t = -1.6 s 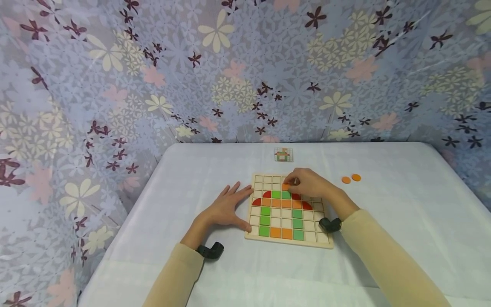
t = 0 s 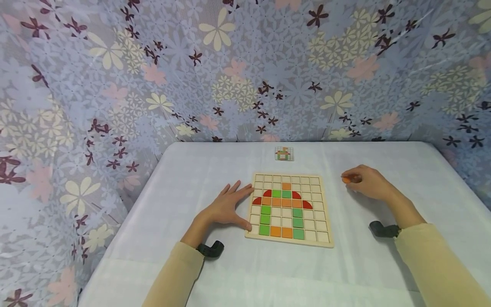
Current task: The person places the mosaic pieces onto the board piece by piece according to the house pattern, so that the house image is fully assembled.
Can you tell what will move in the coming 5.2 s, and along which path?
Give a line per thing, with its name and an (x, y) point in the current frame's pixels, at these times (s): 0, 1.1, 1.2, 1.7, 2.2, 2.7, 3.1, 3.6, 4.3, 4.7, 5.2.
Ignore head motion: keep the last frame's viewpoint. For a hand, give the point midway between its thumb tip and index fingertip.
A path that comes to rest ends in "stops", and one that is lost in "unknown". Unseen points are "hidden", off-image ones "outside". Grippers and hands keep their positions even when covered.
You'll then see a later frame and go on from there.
orange round tile: (346, 180) (330, 184) (327, 183) (308, 179) (293, 177) (287, 179) stops
orange round tile: (357, 177) (357, 177) (357, 177) (357, 177) (357, 177) (357, 177) (357, 177) hidden hidden (357, 176) (346, 176)
right hand: (348, 180) (332, 183) (330, 182) (310, 178) (295, 176) (289, 179) (294, 178) (325, 173) (355, 171) (358, 174) (347, 175)

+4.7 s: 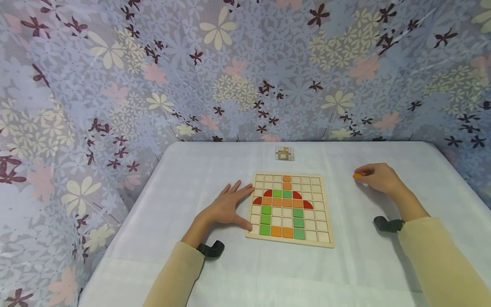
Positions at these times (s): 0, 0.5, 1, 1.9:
orange round tile: (357, 176) (346, 176) (327, 174) (301, 179)
right hand: (359, 174) (348, 175) (330, 174) (303, 178)

